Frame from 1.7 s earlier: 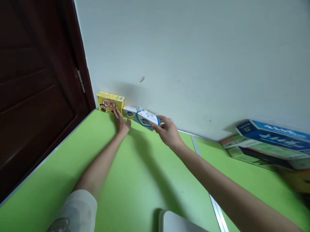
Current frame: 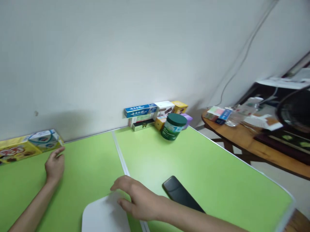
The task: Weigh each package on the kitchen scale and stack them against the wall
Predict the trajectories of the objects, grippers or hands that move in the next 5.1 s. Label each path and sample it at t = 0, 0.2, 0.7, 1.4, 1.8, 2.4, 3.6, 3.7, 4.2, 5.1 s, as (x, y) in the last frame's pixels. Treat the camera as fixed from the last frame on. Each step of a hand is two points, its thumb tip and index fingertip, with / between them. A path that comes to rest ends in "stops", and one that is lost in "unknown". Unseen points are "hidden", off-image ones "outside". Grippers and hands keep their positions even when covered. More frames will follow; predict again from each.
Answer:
blue toothpaste box: (140, 110) (140, 110) (143, 110) (134, 154) (111, 212) (107, 215) (35, 157) (38, 157) (34, 157) (34, 157)
right hand: (120, 204)/(110, 191) (138, 183)/(129, 166) (152, 125)/(147, 117) (151, 157)/(146, 140) (138, 226)/(127, 201) (136, 222)/(128, 201) (54, 154)/(59, 150) (54, 154)/(59, 151) (54, 162)/(57, 154) (152, 193)/(144, 198)

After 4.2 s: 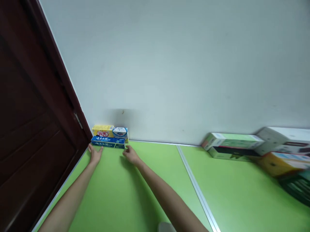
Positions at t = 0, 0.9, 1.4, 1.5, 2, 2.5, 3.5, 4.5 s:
light green and white toothpaste box: (233, 140) (233, 140) (233, 140) (233, 140) (238, 140) (215, 207) (173, 215) (107, 135)
left hand: (104, 148)/(94, 142) outside (244, 168)/(236, 151) (241, 164)/(235, 151) (232, 145)/(229, 136) (205, 215)/(201, 203) (140, 225)/(138, 207) (107, 151)/(101, 139)
right hand: (125, 153)/(126, 147) outside (263, 187)/(250, 173) (265, 188)/(253, 175) (265, 187)/(256, 178) (294, 219)/(260, 194) outside/(192, 219) (118, 140)/(115, 135)

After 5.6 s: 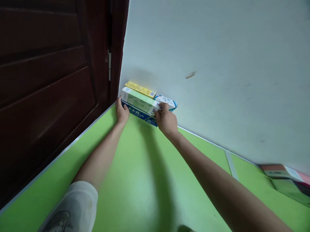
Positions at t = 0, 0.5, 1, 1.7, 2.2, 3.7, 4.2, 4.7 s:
light green and white toothpaste box: (140, 102) (139, 101) (137, 97) stops
pink and white toothpaste box: (293, 173) (293, 173) (293, 173) (305, 169) (295, 162) outside (152, 147) (131, 113)
left hand: (124, 106)/(120, 96) (123, 106)/(117, 96) (134, 117)/(129, 105) outside outside outside (132, 144)/(133, 127) (133, 122)/(123, 108)
right hand: (156, 112)/(158, 106) (160, 121)/(161, 106) outside/(226, 221) outside outside unknown

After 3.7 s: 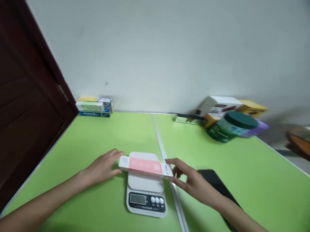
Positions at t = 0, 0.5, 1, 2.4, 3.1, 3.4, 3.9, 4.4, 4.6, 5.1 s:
pink and white toothpaste box: (145, 167) (108, 129) (92, 117) (92, 116) (90, 115) stops
black and green toothpaste box: (189, 119) (189, 119) (189, 119) (189, 119) (189, 119) (189, 119) (191, 117) (173, 131) (161, 150) (149, 168)
left hand: (122, 171)/(127, 156) (92, 130)/(91, 121) (95, 121)/(86, 116) (96, 124)/(89, 115) (134, 145)/(139, 140) (173, 138)/(177, 132) (189, 120)/(191, 112) (171, 131)/(170, 126) (153, 149)/(156, 144) (130, 175)/(135, 155)
right hand: (170, 175)/(164, 163) (118, 130)/(117, 127) (102, 118)/(101, 115) (105, 121)/(101, 115) (140, 144)/(134, 145) (181, 136)/(175, 133) (200, 136)/(196, 134) (199, 144)/(198, 137) (188, 159)/(183, 146) (166, 173)/(160, 162)

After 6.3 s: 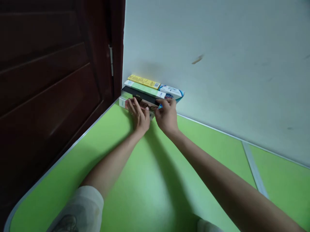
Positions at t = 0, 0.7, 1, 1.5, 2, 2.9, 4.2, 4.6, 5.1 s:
dark green round tub: outside outside outside outside outside outside (218, 117) (195, 105) (191, 104)
left hand: (146, 107)/(134, 98) (178, 138)/(189, 127) outside/(289, 227) outside outside unknown
right hand: (154, 107)/(154, 100) (184, 153)/(174, 145) outside unknown

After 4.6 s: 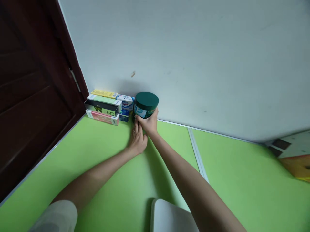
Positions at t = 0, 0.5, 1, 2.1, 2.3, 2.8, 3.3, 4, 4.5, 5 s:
orange and pink wrapped pack: (298, 166) (298, 166) (298, 166) outside outside (285, 183) outside outside (137, 156) (96, 119)
left hand: (146, 134)/(140, 119) (146, 135)/(140, 120) (245, 219)/(252, 204) outside outside outside outside outside/(169, 205) (116, 168)/(113, 144) (103, 132)/(82, 121)
right hand: (137, 115)/(151, 105) (135, 118)/(151, 109) (240, 216)/(219, 184) outside outside outside unknown

